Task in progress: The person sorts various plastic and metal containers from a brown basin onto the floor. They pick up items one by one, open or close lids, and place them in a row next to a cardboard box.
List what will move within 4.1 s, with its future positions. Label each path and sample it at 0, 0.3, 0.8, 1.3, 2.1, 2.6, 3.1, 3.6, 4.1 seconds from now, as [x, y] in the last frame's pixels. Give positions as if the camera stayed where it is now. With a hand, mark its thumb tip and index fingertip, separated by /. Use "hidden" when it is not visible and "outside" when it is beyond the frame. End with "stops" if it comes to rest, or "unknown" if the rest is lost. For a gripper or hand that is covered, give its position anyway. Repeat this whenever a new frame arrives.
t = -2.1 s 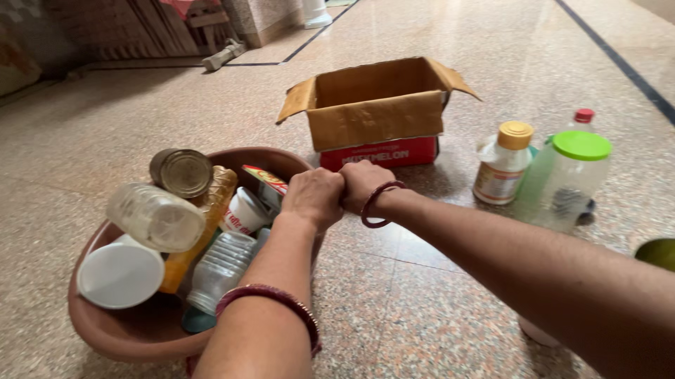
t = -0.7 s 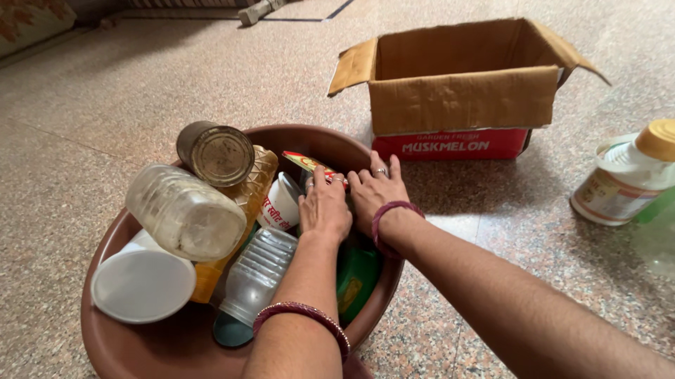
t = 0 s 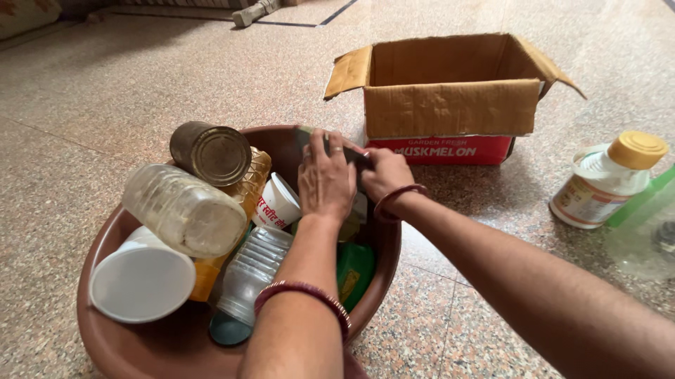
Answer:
hinged metal pencil tin with red and yellow lid: [343, 163] [366, 133] [416, 147] [470, 200] [502, 243] [488, 277] [468, 269] [456, 236] [459, 234]
left hand: [351, 167]/[334, 137] [389, 147]/[364, 122] [448, 134]/[406, 105] [475, 173]/[386, 127] [495, 229]/[418, 180] [484, 227]/[443, 196] [460, 223]/[430, 214] [428, 191]/[416, 195] [443, 224]/[400, 184]
right hand: [362, 166]/[360, 154] [398, 131]/[397, 132] [457, 117]/[460, 118] [506, 153]/[498, 158] [503, 227]/[534, 221] [487, 255]/[478, 240] [477, 248]/[470, 229] [465, 239]/[484, 234] [475, 227]/[493, 220]

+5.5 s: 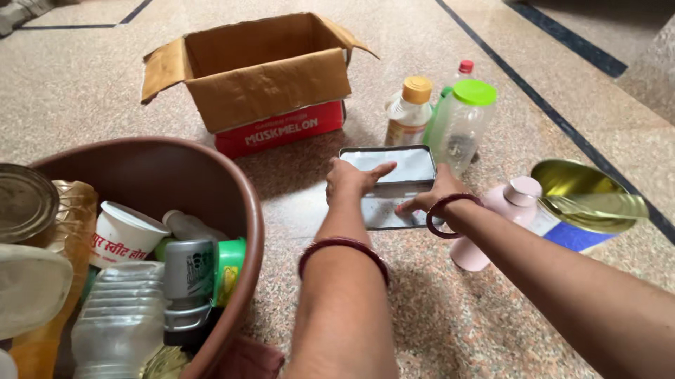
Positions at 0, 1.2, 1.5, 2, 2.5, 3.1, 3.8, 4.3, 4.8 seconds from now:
hinged metal pencil tin with red and yellow lid: [392, 187] [405, 158] [429, 162] [483, 155] [550, 146] [600, 160] [589, 184] [596, 193] [613, 204]
left hand: [389, 171]/[338, 164] [327, 173]/[325, 140] [355, 149]/[362, 140] [419, 150]/[406, 127] [496, 129]/[464, 109] [539, 158]/[556, 128] [540, 182]/[540, 162] [543, 182]/[548, 168] [544, 170]/[557, 134]
right hand: [404, 213]/[436, 177] [402, 178]/[440, 117] [448, 135]/[425, 141] [478, 137]/[469, 124] [557, 123]/[559, 135] [606, 159]/[604, 160] [584, 172]/[587, 172] [583, 168]/[585, 174] [575, 139]/[583, 144]

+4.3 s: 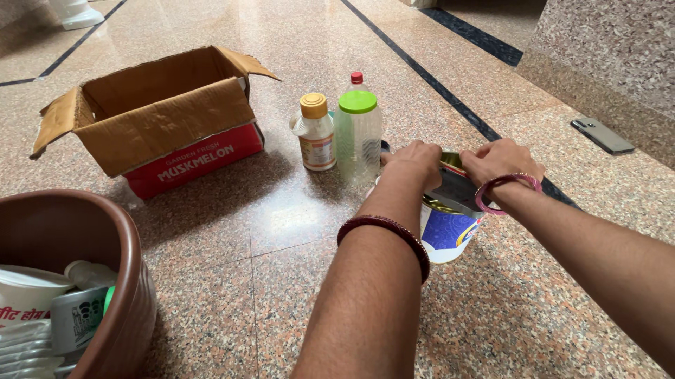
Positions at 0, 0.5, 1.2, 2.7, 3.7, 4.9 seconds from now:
grey sports bottle with black cap: [77, 324] [77, 324] [77, 324] [77, 324] [62, 333] outside
left hand: [428, 178]/[435, 163] [422, 167]/[430, 131] [298, 191]/[304, 168] [51, 327]/[42, 291] [81, 330]/[30, 289] [44, 273]/[25, 238]
right hand: [464, 158]/[471, 163] [441, 133]/[453, 136] [309, 169]/[314, 168] [45, 326]/[49, 291] [67, 325]/[66, 295] [63, 324]/[59, 286]

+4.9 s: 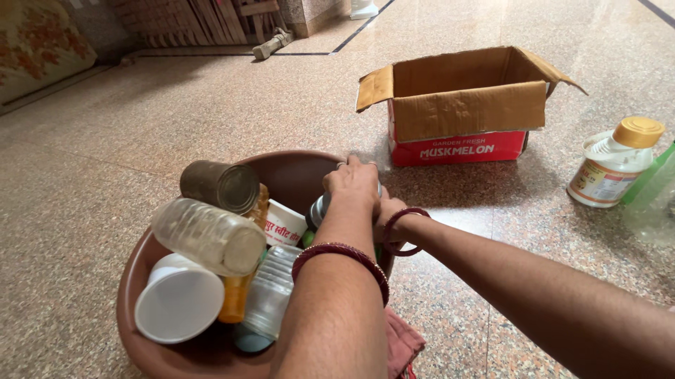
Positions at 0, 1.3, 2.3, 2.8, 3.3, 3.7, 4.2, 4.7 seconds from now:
grey sports bottle with black cap: [335, 205] [465, 176] [516, 172] [531, 157] [526, 153] [522, 151] [524, 155] [521, 166]
left hand: [378, 201]/[370, 171] [481, 162]/[435, 129] [520, 193]/[514, 148] [525, 157]/[513, 133] [532, 164]/[508, 136] [539, 162]/[516, 137] [533, 159]/[512, 135] [515, 157]/[495, 129]
right hand: [362, 241]/[360, 212] [461, 181]/[462, 168] [545, 125]/[547, 147] [530, 130]/[564, 115] [526, 135]/[544, 115] [523, 134]/[546, 112] [523, 139]/[545, 118] [510, 142]/[534, 107]

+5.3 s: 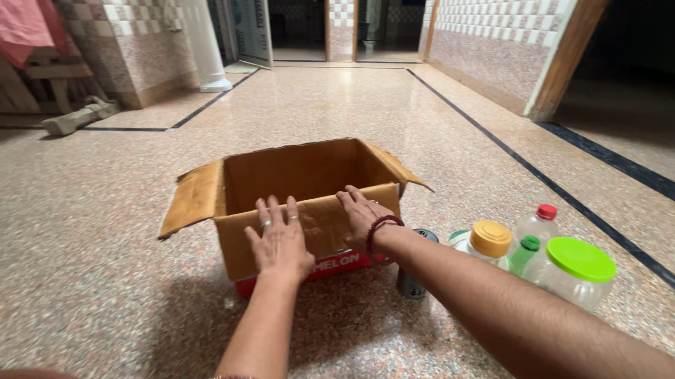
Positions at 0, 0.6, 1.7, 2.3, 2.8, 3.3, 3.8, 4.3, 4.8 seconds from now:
cardboard muskmelon box: [308, 216] [314, 212] [285, 222] [295, 244] stops
left hand: [305, 256]/[290, 196] [287, 273]/[278, 210] [248, 284]/[253, 230] [283, 349]/[283, 265] outside/[252, 325] outside outside outside outside
right hand: [347, 240]/[341, 192] [331, 257]/[313, 196] [295, 306]/[273, 236] [313, 352]/[292, 275] outside/[259, 342] outside outside outside outside

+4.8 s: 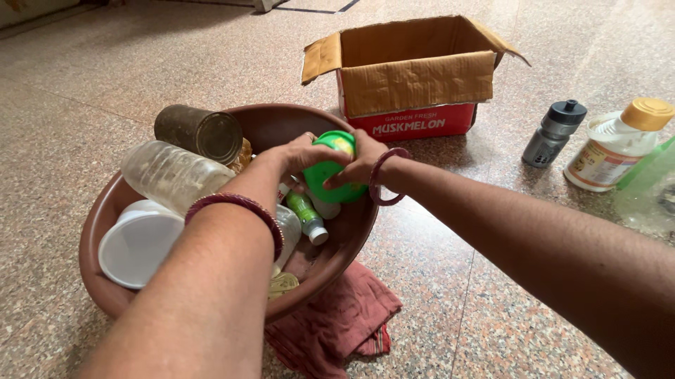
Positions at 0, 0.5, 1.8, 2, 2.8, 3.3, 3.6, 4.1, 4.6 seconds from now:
round green lidded container: [335, 168] [397, 140] [456, 165] [468, 159] [477, 176] [502, 162] [490, 160] [532, 195] [554, 195]
left hand: [347, 160]/[321, 151] [380, 68]/[358, 109] [461, 156]/[454, 153] [469, 155]/[463, 149] [469, 114]/[459, 152] [476, 108]/[479, 141] [461, 112]/[464, 144] [524, 178]/[503, 167] [541, 190]/[525, 171]
right hand: [328, 188]/[351, 137] [402, 138]/[398, 128] [497, 134]/[502, 149] [497, 126]/[490, 152] [485, 125]/[499, 168] [543, 119]/[522, 147] [522, 136]/[504, 164] [541, 191]/[533, 202] [563, 194]/[559, 203]

